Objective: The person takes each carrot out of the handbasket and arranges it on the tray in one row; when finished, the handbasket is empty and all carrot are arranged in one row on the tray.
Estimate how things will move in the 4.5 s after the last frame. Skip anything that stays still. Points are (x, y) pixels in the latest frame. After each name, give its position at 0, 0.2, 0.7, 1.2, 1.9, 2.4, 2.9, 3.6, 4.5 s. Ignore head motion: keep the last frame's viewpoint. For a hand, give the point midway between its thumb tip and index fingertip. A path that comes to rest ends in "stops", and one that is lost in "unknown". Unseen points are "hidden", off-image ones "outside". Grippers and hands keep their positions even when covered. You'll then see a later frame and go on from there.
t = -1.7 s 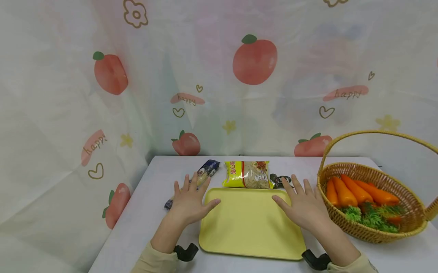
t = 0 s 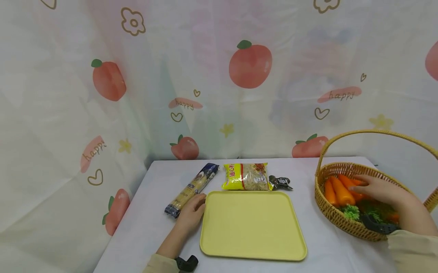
orange carrot with green leaves: (352, 188) (352, 189) (352, 188) (353, 182) (342, 180) (325, 184) (290, 189) (244, 205) (217, 215)
right hand: (358, 182) (356, 183) (357, 184) (362, 176) (351, 172) (332, 176) (296, 180) (250, 196) (224, 207)

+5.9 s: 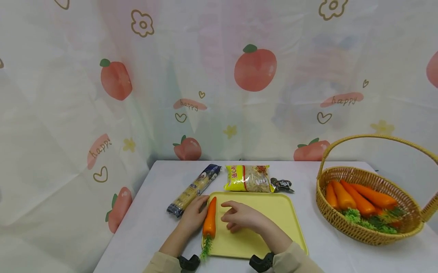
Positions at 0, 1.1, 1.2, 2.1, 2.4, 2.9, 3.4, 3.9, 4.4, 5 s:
orange carrot with green leaves: (344, 196) hidden hidden (342, 195) (342, 195) (343, 195) (344, 196) (346, 192) (335, 191) (321, 194)
right hand: (229, 210) (331, 177) (337, 176) (349, 181) (348, 184) (346, 186) (347, 185) (348, 181) (338, 181) (323, 186)

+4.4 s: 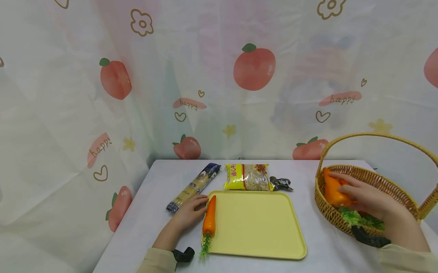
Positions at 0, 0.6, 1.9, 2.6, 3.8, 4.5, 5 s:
orange carrot with green leaves: (334, 189) (319, 192) (238, 209) (224, 217) (222, 216) (228, 216) (228, 216)
right hand: (337, 179) (322, 184) (242, 201) (227, 210) (227, 208) (249, 195) (293, 182)

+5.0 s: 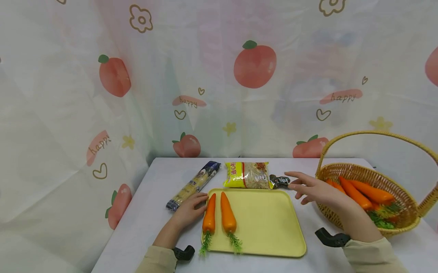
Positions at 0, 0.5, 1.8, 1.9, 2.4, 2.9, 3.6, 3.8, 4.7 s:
orange carrot with green leaves: (357, 195) (357, 195) (357, 195) (357, 195) (354, 195) (353, 196) (355, 188) (356, 183) (340, 177)
right hand: (293, 180) (330, 177) (360, 185) (358, 185) (355, 188) (355, 189) (355, 182) (356, 176) (344, 168)

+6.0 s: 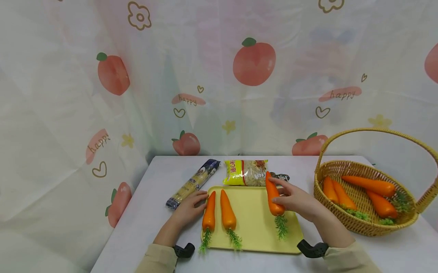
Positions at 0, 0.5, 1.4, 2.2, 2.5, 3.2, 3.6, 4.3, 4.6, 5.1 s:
orange carrot with green leaves: (274, 196) (256, 203) (238, 210) stops
right hand: (277, 188) (258, 195) (241, 203) (238, 205) (240, 205) (279, 186) (316, 176) (338, 178) (336, 179) (331, 183)

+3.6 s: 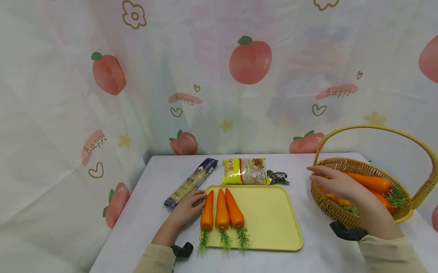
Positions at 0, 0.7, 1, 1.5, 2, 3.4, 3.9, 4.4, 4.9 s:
orange carrot with green leaves: (327, 189) (327, 189) (327, 189) (327, 191) (327, 191) (333, 179) (326, 177) (312, 185) (278, 196)
right hand: (313, 173) (335, 175) (333, 176) (328, 181) (328, 184) (333, 174) (328, 172) (314, 181) (280, 189)

